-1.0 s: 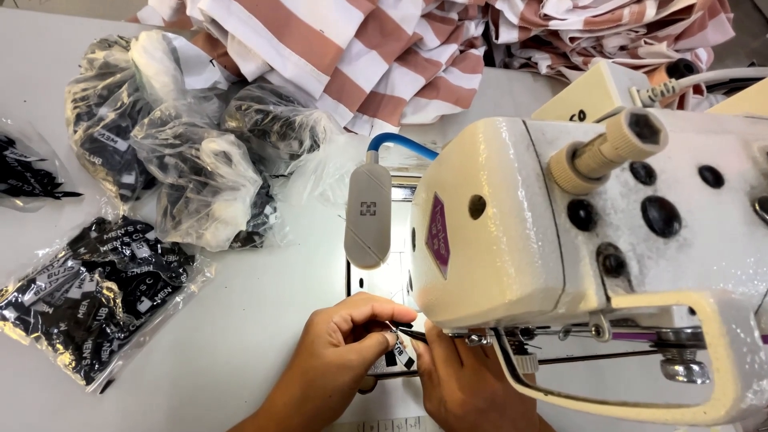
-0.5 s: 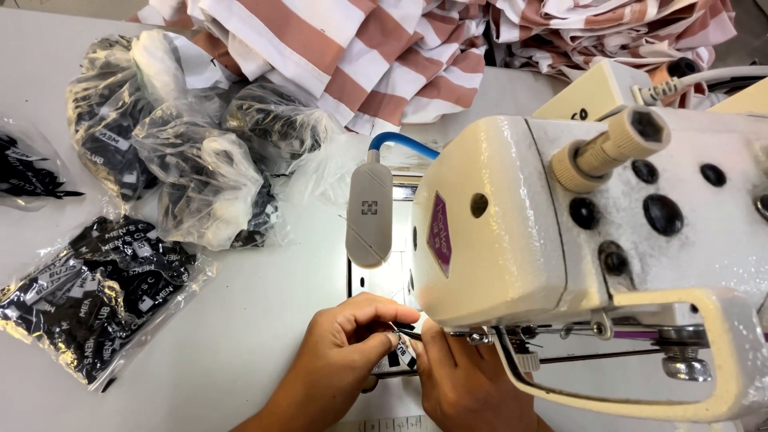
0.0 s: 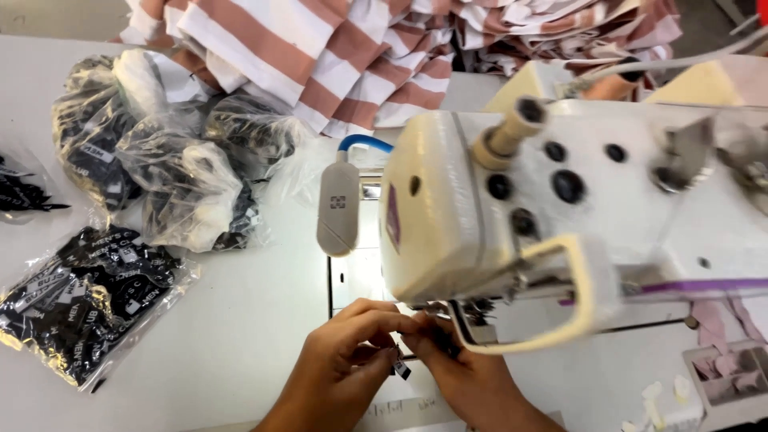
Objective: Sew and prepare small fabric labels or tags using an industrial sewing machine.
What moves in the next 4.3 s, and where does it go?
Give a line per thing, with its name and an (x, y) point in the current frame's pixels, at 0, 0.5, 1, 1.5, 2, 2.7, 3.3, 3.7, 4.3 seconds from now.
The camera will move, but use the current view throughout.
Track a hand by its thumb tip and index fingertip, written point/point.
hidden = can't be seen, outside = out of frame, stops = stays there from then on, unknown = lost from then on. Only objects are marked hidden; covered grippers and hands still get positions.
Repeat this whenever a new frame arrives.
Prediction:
black and white printed label: (401, 368) (388, 370) (375, 371) (339, 386) (349, 368) (362, 342) (354, 358) (367, 337) (368, 390)
black thread snips: (439, 338) (548, 334) (584, 320) (541, 308) (589, 346) stops
small black fabric tag: hidden (489, 317) (534, 289) (469, 322) (469, 322) hidden hidden hidden hidden
left hand: (387, 354)/(419, 328) outside/(442, 421) (357, 364)/(368, 344) (348, 342)/(365, 326) (320, 349)/(332, 341) (339, 350)/(357, 331) (337, 353)/(353, 339) (344, 360)/(358, 332) (350, 387)/(368, 391)
right hand: (411, 335)/(409, 320) (495, 320)/(492, 327) (540, 295)/(539, 309) (530, 310)/(542, 290) (402, 389)/(397, 358) (368, 361)/(356, 321) (366, 349)/(364, 351) (371, 349)/(376, 363) (374, 370)/(371, 383)

